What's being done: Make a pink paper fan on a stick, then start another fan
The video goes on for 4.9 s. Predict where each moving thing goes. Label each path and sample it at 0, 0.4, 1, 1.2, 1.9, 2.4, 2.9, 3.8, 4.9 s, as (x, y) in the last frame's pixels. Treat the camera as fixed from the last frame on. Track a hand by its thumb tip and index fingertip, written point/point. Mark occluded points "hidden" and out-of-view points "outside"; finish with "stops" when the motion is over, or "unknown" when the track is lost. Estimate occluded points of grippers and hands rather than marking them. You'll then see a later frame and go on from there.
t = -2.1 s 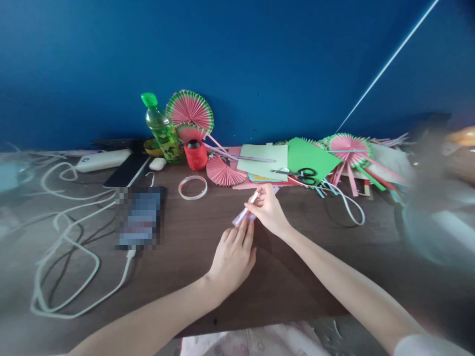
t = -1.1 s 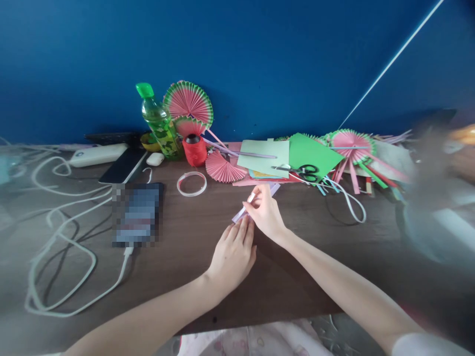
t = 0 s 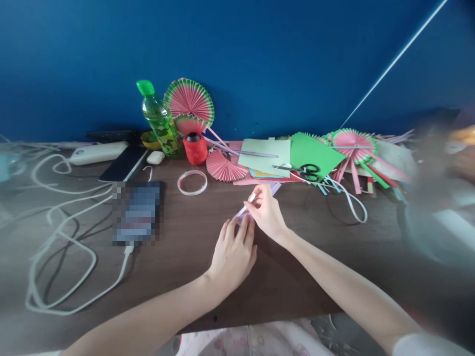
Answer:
right hand: (248, 202)/(254, 196) (247, 204)/(253, 197) (247, 204)/(252, 197) (247, 205)/(252, 197) (254, 195)/(256, 197) (253, 195)/(255, 198) (253, 195)/(255, 197) (257, 193)/(258, 195) (256, 169)/(253, 169)

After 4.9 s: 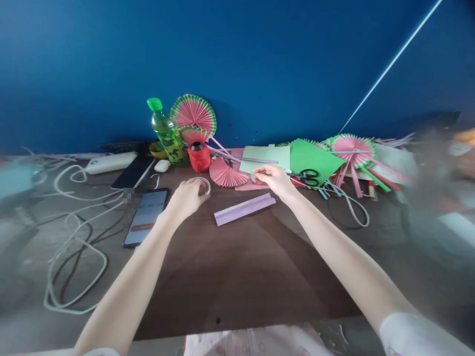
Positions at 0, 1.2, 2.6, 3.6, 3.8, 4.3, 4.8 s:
thin roll of double-sided tape: (200, 188) (230, 182) (229, 182) (225, 181) (225, 181) (221, 178) (215, 175)
white tape strip with backing: hidden hidden hidden hidden hidden (228, 171) (245, 161)
left hand: (208, 194)/(208, 192) (232, 191)/(234, 196) (228, 180)/(234, 191) (224, 179)/(219, 188) (224, 177)/(221, 186) (220, 179)/(221, 188) (213, 176)/(217, 186)
right hand: (257, 175)/(253, 175) (246, 173)/(237, 167) (246, 169)/(249, 172) (243, 173)/(247, 177) (243, 173)/(247, 177) (240, 174)/(242, 178) (258, 156)/(262, 162)

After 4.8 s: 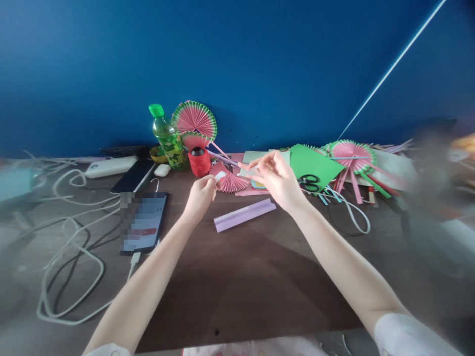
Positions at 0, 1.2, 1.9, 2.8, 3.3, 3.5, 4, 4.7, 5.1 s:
folded lilac paper strip: (244, 215) (252, 218) (247, 219) (248, 214) (254, 215) (255, 217) (257, 215) stops
thin roll of double-sided tape: (217, 181) (205, 199) stops
white tape strip with backing: (247, 167) (254, 179) (255, 178) (246, 191) (249, 195) (244, 202) (252, 201) (254, 202) (256, 208)
left hand: (215, 182)/(218, 192) (245, 217)/(243, 212) (245, 210)/(248, 213) (242, 209)/(243, 181) (246, 189)/(249, 185) (248, 190)/(249, 189) (247, 194)/(251, 181) (248, 194)/(250, 178) (248, 194)/(249, 177)
right hand: (260, 163)/(264, 168) (256, 174)/(262, 167) (254, 177)/(265, 164) (245, 187)/(245, 173) (244, 183)/(252, 178) (239, 189)/(246, 183) (245, 182)/(251, 178) stops

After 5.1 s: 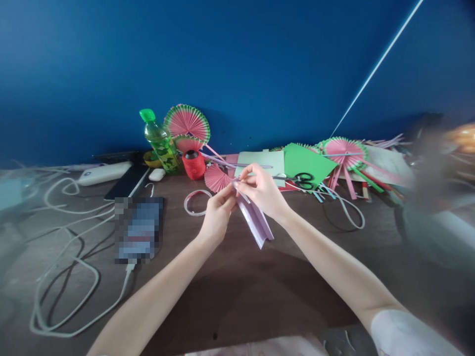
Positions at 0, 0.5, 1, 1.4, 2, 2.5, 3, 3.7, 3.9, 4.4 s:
folded lilac paper strip: (252, 217) (254, 219) (253, 218) (253, 220) (251, 219) (253, 221) (253, 222) (249, 222) (246, 221) (241, 225)
left hand: (241, 196)/(242, 178) (241, 197)/(243, 181) (240, 196)/(246, 187) (237, 188)/(240, 192) (234, 187)/(235, 195) (234, 187)/(231, 198) (234, 189)/(236, 195) (232, 187)/(232, 194) (237, 187)/(239, 193) (244, 199)/(242, 202)
right hand: (237, 184)/(243, 181) (237, 183)/(245, 183) (241, 192)/(243, 186) (238, 195)/(242, 193) (239, 201)/(244, 195) (243, 201)/(245, 198) (244, 203)/(245, 199) (237, 211)/(245, 206) (236, 185)/(236, 179) (237, 186)/(239, 191)

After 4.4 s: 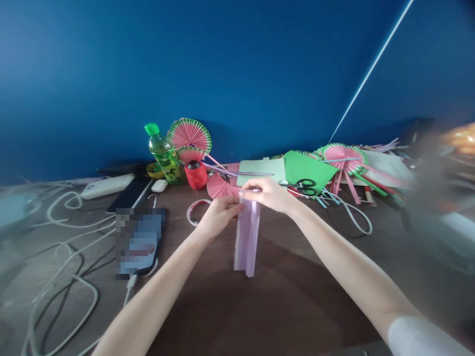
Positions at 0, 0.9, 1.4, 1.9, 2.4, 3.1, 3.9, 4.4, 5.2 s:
folded lilac paper strip: (247, 233) (236, 224) (243, 226) (244, 226) (244, 225) (238, 218) (235, 217) (239, 222) (248, 222)
white tape strip with backing: hidden hidden hidden hidden hidden (242, 222) (287, 182) hidden hidden
left hand: (249, 207)/(246, 210) (238, 203)/(237, 208) (242, 207)/(245, 205) (239, 207)/(246, 209) (240, 207)/(248, 204) (238, 207)/(241, 208) (234, 207)/(233, 208) (239, 212)/(239, 213) (237, 215)/(239, 217)
right hand: (241, 194)/(243, 199) (241, 194)/(239, 200) (242, 196)/(239, 201) (242, 199)/(240, 204) (243, 199)/(240, 204) (253, 186)/(252, 192) (291, 174)/(289, 178) (251, 202)/(250, 204) (251, 216)/(244, 218)

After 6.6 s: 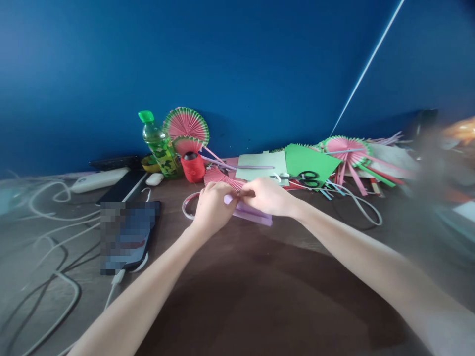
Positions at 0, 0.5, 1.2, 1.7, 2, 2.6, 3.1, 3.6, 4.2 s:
folded lilac paper strip: (247, 211) (247, 211) (253, 192) (255, 190) (256, 192) (255, 213) (255, 206) (245, 213) (248, 208)
white tape strip with backing: hidden hidden (210, 191) (175, 192) (181, 189) (194, 182) stops
left hand: (235, 199)/(237, 200) (233, 199)/(236, 199) (200, 189)/(201, 192) (169, 196)/(174, 194) (181, 185)/(190, 182) (242, 217)/(242, 215) (241, 219)/(241, 216) (235, 221)/(236, 220) (238, 220)/(236, 224)
right hand: (246, 198)/(243, 206) (245, 198)/(246, 205) (262, 183)/(258, 188) (263, 182)/(258, 186) (262, 184)/(258, 187) (260, 200)/(255, 205) (260, 196)/(255, 199) (254, 209)/(252, 211) (256, 220)/(261, 218)

